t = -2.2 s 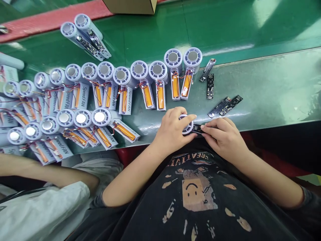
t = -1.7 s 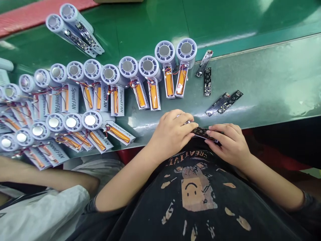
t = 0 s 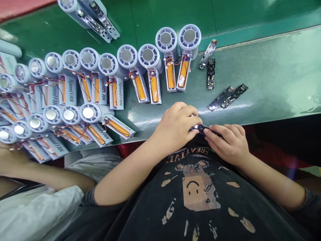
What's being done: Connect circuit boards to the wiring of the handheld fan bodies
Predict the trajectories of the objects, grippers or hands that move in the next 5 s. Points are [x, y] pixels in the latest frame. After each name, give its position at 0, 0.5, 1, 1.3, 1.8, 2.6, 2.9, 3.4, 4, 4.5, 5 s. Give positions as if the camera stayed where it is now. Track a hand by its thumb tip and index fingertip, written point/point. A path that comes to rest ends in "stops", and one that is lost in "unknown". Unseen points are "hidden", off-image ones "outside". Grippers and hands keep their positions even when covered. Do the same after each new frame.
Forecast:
lavender handheld fan with fitted circuit board: [199, 128] [200, 128] [199, 128] [200, 127] [197, 123] [295, 56] [295, 56] [299, 55] stops
lavender fan body with orange battery: [187, 54] [187, 54] [187, 54] [187, 54] [187, 54] [201, 67] [205, 78] [211, 138] [184, 113] [171, 111] [167, 115]
narrow black circuit board: [221, 98] [221, 98] [221, 98] [221, 98] [221, 98] [221, 98] [221, 98] [221, 98] [240, 88] [158, 126] [168, 124]
left hand: [197, 128]/[199, 126] [197, 127]/[200, 125] [197, 126]/[200, 126] [196, 127]/[200, 126] [193, 127]/[198, 105] [199, 109]/[206, 97] [196, 91]/[212, 81] [195, 128]/[205, 123] [189, 129]/[198, 105] [162, 139]/[167, 126] [170, 125]/[173, 122]
right hand: [208, 135]/[205, 132] [209, 136]/[205, 133] [205, 134]/[200, 130] [205, 134]/[198, 130] [212, 134]/[207, 131] [282, 77]/[290, 66] [284, 80]/[293, 68] [276, 82]/[303, 66] [251, 85]/[241, 87] [191, 117]/[186, 110] [187, 120]/[175, 119]

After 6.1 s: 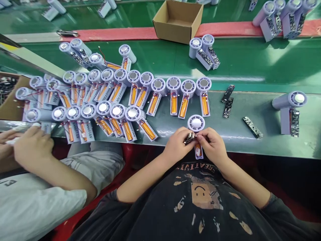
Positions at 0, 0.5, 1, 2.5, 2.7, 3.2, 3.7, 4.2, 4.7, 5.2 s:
lavender fan body with orange battery: [197, 133] [192, 137] stops
narrow black circuit board: [189, 139] [180, 143] hidden [182, 145] [183, 144] [180, 150] [180, 151] [183, 143] [183, 143] [185, 141]
left hand: [196, 139]/[195, 138] [183, 145]/[184, 142] unknown
right hand: [199, 135]/[196, 138] [199, 136]/[198, 139] [195, 139]/[193, 142] [188, 142]/[186, 146] [192, 140]/[190, 141] [194, 150]/[189, 152] [191, 145]/[185, 137] [192, 142]/[190, 144] stops

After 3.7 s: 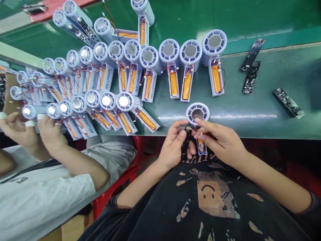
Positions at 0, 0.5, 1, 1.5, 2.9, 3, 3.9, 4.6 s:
narrow black circuit board: [187, 142] [190, 132] [189, 133] [192, 130] [194, 130] stops
lavender fan body with loose wires: [111, 31] [111, 31] [111, 31] [111, 31] [111, 31] [111, 31] [151, 13] [161, 14]
lavender fan body with loose wires: [143, 17] [143, 17] [143, 17] [143, 17] [143, 17] [143, 17] outside outside
left hand: [187, 130]/[187, 123] [190, 134]/[192, 129] [189, 135]/[193, 128] [196, 136]/[202, 136] [195, 134]/[195, 126] [196, 135]/[196, 127] [198, 134]/[204, 126] [201, 138]/[207, 128]
right hand: [201, 135]/[192, 126] [201, 131]/[199, 134] [200, 133]/[198, 135] [203, 132]/[199, 135] [201, 129]/[200, 135] [201, 129]/[199, 134] [161, 0]/[175, 0] [163, 1]/outside

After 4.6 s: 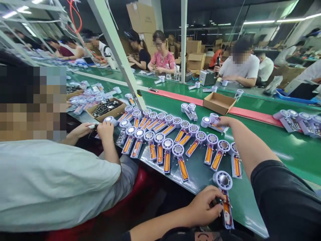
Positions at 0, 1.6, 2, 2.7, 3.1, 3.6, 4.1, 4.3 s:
narrow black circuit board: [217, 200] [218, 208] stops
lavender fan body with loose wires: [209, 124] [265, 174] [251, 187] [256, 192] [256, 192] [256, 192] [256, 192] [258, 180]
lavender fan body with loose wires: [216, 119] [267, 161] [261, 151] [275, 167] [279, 172] [264, 172] [239, 158] [229, 153]
left hand: [220, 210]/[226, 202] [218, 214]/[225, 211] [219, 217]/[228, 213] stops
right hand: [212, 121]/[213, 119] [253, 160]/[253, 159] [245, 154]/[243, 153] [266, 166]/[265, 166] [264, 170]/[263, 169] [257, 170]/[254, 174] unknown

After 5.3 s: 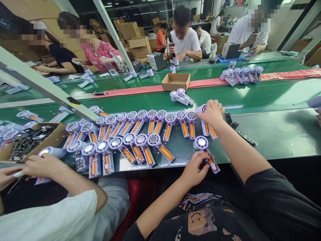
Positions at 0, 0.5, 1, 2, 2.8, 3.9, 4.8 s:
narrow black circuit board: [204, 163] [204, 164] [204, 164] [203, 157] [200, 157] stops
lavender fan body with loose wires: [211, 127] [214, 131] [200, 125] stops
lavender fan body with loose wires: [205, 111] [221, 117] [213, 111] [204, 112] stops
left hand: [207, 167]/[211, 159] [207, 167]/[211, 160] [207, 167]/[211, 160] [205, 158]/[202, 155] [202, 158]/[204, 154] [201, 158]/[198, 152] [202, 157]/[203, 152]
right hand: [196, 113]/[206, 106] [197, 115]/[206, 109] [215, 113]/[219, 110] [209, 156]/[206, 155] [212, 159]/[208, 159] [205, 155]/[205, 157] [206, 151]/[210, 159]

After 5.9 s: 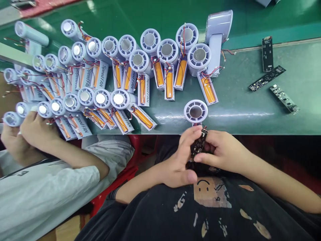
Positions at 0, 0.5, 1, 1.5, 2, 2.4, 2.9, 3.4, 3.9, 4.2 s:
lavender fan body with orange battery: [196, 119] [200, 119] [202, 116] [201, 120] [201, 118] [202, 116] [202, 120] [202, 117] [204, 123] [212, 125]
narrow black circuit board: [198, 146] [211, 145] [218, 144] [217, 138] [209, 129] [208, 128] [208, 129] [208, 128] [211, 129] [222, 132]
left hand: [192, 173]/[199, 129] [197, 135]/[213, 124] [200, 126]/[205, 127] [195, 124]/[198, 122] [197, 123]/[198, 122] [197, 128]/[201, 120] [193, 130]/[200, 122] [197, 129]/[201, 121] [196, 118]/[219, 113] [212, 126]/[213, 116]
right hand: [196, 149]/[206, 149] [205, 143]/[203, 147] [213, 145]/[205, 144] [214, 134]/[205, 140] [207, 133]/[209, 142] [205, 133]/[209, 141] [206, 133]/[209, 141] [206, 132]/[210, 139] [210, 132]/[214, 141] [224, 136]/[236, 147]

